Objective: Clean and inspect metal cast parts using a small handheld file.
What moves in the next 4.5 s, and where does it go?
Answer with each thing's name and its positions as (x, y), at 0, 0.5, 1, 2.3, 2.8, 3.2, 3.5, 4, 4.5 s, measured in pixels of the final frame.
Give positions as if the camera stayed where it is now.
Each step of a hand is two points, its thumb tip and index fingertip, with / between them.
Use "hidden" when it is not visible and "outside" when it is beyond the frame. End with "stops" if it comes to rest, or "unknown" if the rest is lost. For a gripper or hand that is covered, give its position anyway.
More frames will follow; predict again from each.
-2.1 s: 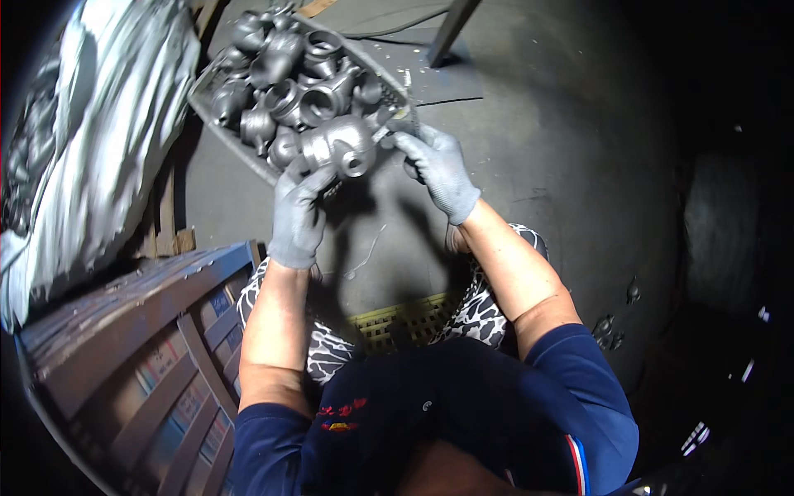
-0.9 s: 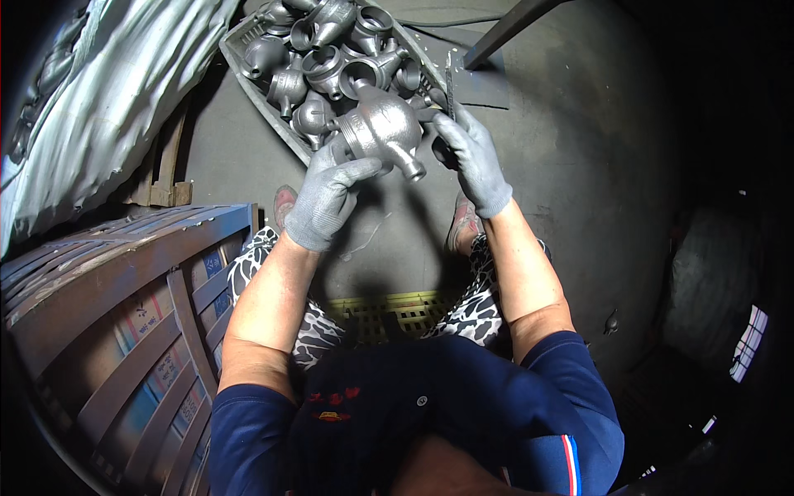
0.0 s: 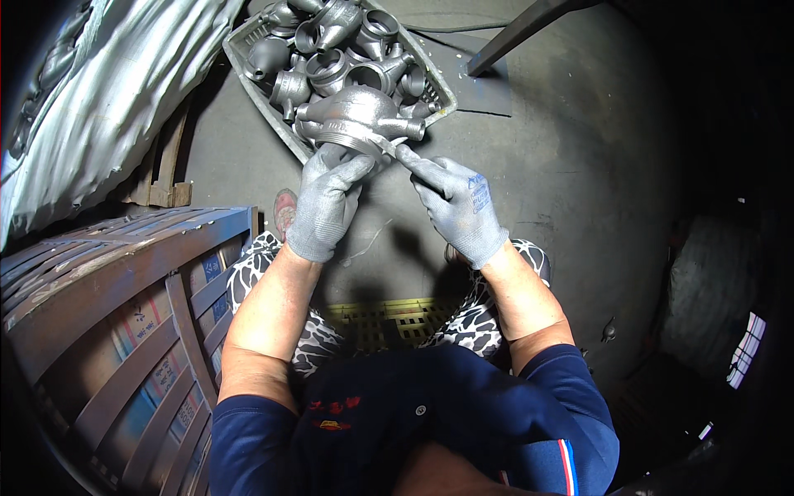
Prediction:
silver cast metal valve body: (354, 119) (356, 117) (347, 117) (348, 122) (351, 124) (357, 128) (368, 145) (383, 151) (378, 169)
small flat metal file: (390, 148) (397, 165) (397, 154) (385, 156) (390, 164) (424, 146) (450, 125) (444, 121) (453, 115)
left hand: (366, 159)/(373, 131) (363, 167)/(374, 147) (359, 160)/(369, 140) (364, 163)/(372, 145) (359, 165)/(372, 144) (356, 160)/(371, 139) (358, 155)/(361, 147) (368, 173)/(371, 149) (363, 162)/(360, 167)
right hand: (424, 185)/(404, 152) (429, 184)/(407, 164) (430, 186)/(410, 159) (424, 188)/(402, 157) (431, 190)/(402, 162) (447, 169)/(427, 146) (448, 154)/(431, 135) (445, 148)/(427, 134) (449, 143)/(434, 131)

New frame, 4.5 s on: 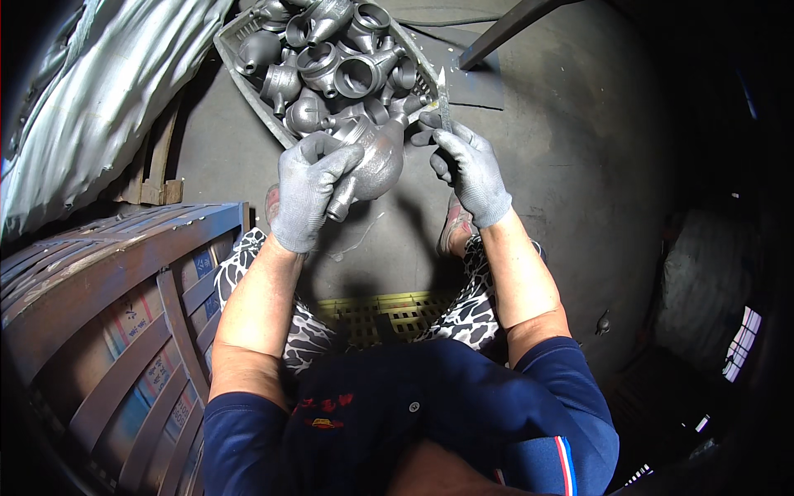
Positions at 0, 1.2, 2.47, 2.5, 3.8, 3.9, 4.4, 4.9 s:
silver cast metal valve body: (370, 160) (396, 143) (389, 138) (389, 138) (365, 151) (339, 180) hidden hidden
small flat metal file: (444, 105) (491, 97) (477, 103) (477, 103) (465, 103) (417, 126) (414, 111) (499, 126)
left hand: (354, 153)/(351, 158) (337, 129)/(348, 116) (338, 138)/(343, 122) (337, 137)/(343, 121) (304, 138)/(315, 125) (264, 166)/(271, 147) unknown
right hand: (441, 134)/(425, 122) (459, 115)/(441, 114) (450, 137)/(437, 115) (450, 137)/(437, 115) (444, 115)/(424, 129) (440, 117)/(418, 120) (416, 142)/(399, 120) (492, 145)/(483, 126)

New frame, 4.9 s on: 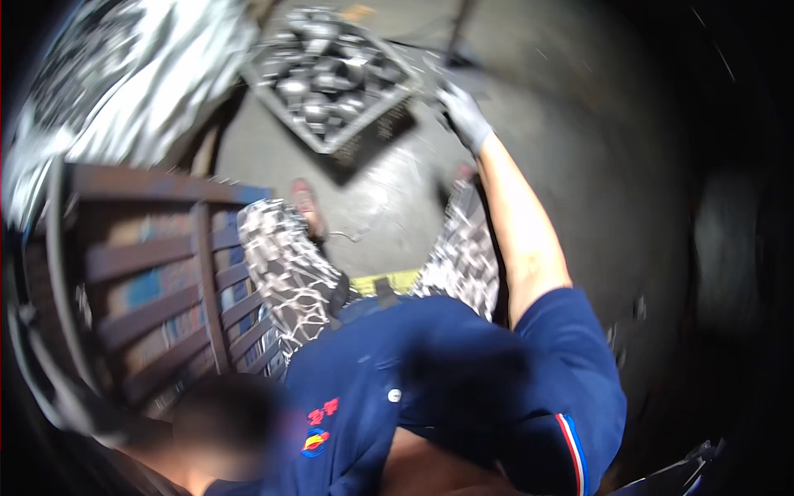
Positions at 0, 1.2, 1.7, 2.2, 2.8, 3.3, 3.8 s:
small flat metal file: (438, 77) hidden (515, 360) stops
left hand: (42, 346)/(28, 319) (320, 153)/(323, 148) (313, 154)/(317, 150) (309, 157)/(313, 152) stops
right hand: (433, 90)/(428, 82) (511, 376)/(514, 367) (516, 372)/(518, 362) stops

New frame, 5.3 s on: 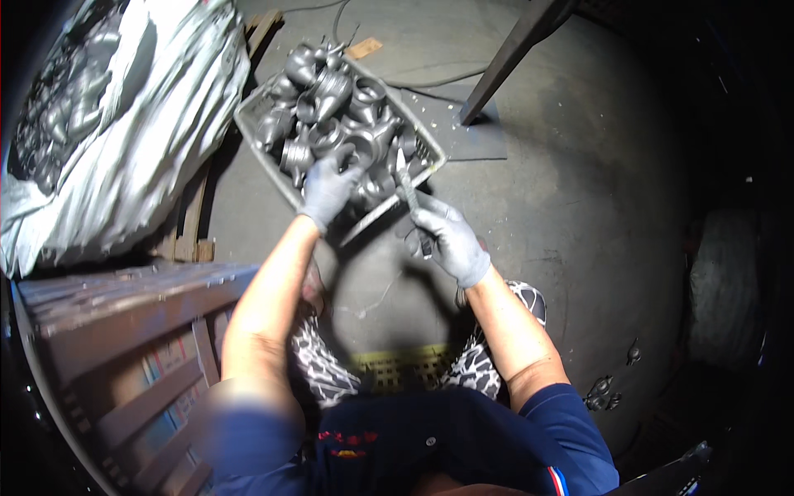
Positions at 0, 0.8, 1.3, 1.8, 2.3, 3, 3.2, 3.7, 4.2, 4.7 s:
small flat metal file: (407, 184) (435, 176) (423, 165) (424, 156) (423, 162) (423, 175) (417, 176) (382, 208) (377, 217) (376, 226)
silver cast metal valve body: (361, 148) (358, 157) (374, 193) (369, 190) (358, 193) (361, 194) (359, 195) (346, 205) (348, 209) (347, 214)
left hand: (355, 167)/(346, 149) (347, 171)/(351, 161) (360, 228)/(363, 211) (353, 213)/(360, 194) (350, 218)/(351, 190) (355, 219)/(357, 193) (348, 216)/(350, 190) (330, 228)/(329, 200) (331, 232)/(335, 202) (317, 229)/(334, 209)
right hand: (413, 213)/(396, 195) (423, 190)/(402, 189) (406, 188)/(390, 179) (402, 195)/(392, 166) (396, 197)/(389, 171) (397, 205)/(391, 191) (396, 204)/(391, 184) (410, 227)/(397, 204) (413, 233)/(398, 215) (416, 237)/(397, 223)

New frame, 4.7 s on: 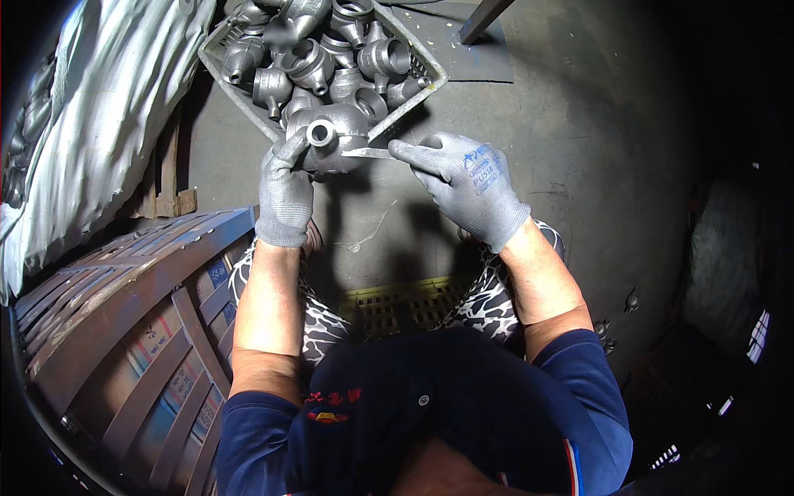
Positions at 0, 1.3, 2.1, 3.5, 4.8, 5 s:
small flat metal file: (371, 153) (401, 114) (398, 112) (359, 141) (363, 141) (362, 149)
silver cast metal valve body: (335, 138) (347, 130) (359, 125) (335, 117) stops
left hand: (300, 159)/(319, 132) (325, 151)/(328, 122) (328, 138)/(338, 118) (325, 153)/(327, 106) (335, 154)/(345, 108) (334, 155)/(340, 112)
right hand: (422, 165)/(398, 147) (375, 141)/(388, 95) (369, 152)/(385, 98) (402, 168)/(379, 138) (406, 165)/(382, 143) (406, 170)/(382, 147)

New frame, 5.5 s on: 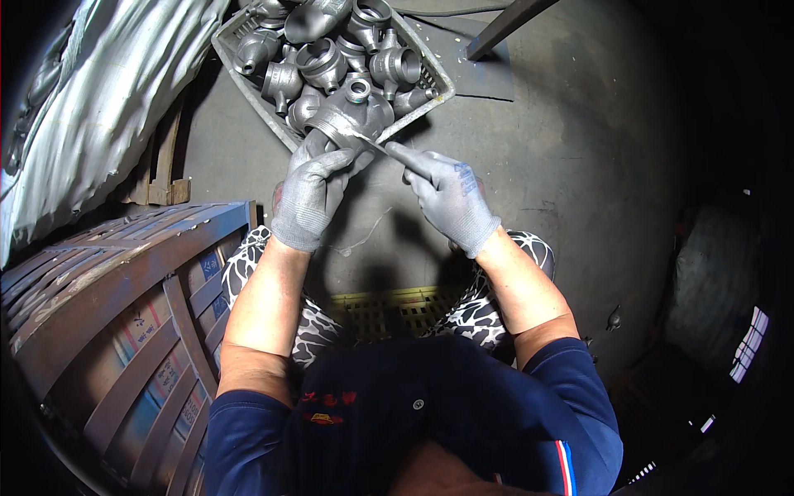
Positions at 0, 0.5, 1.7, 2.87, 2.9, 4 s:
small flat metal file: (375, 145) (418, 126) (417, 97) (405, 109) (399, 113) (380, 152)
silver cast metal valve body: (351, 118) (348, 135) (375, 140) (350, 132) (349, 133) (346, 138)
left hand: (347, 151)/(357, 118) (330, 131)/(338, 123) (371, 153)/(372, 137) (314, 141)/(321, 124) (311, 140)/(319, 124) (310, 128)/(326, 121)
right hand: (415, 174)/(390, 145) (435, 158)/(417, 141) (392, 133)/(393, 101) (426, 145)/(419, 114) (426, 149)/(418, 117) (424, 176)/(404, 153)

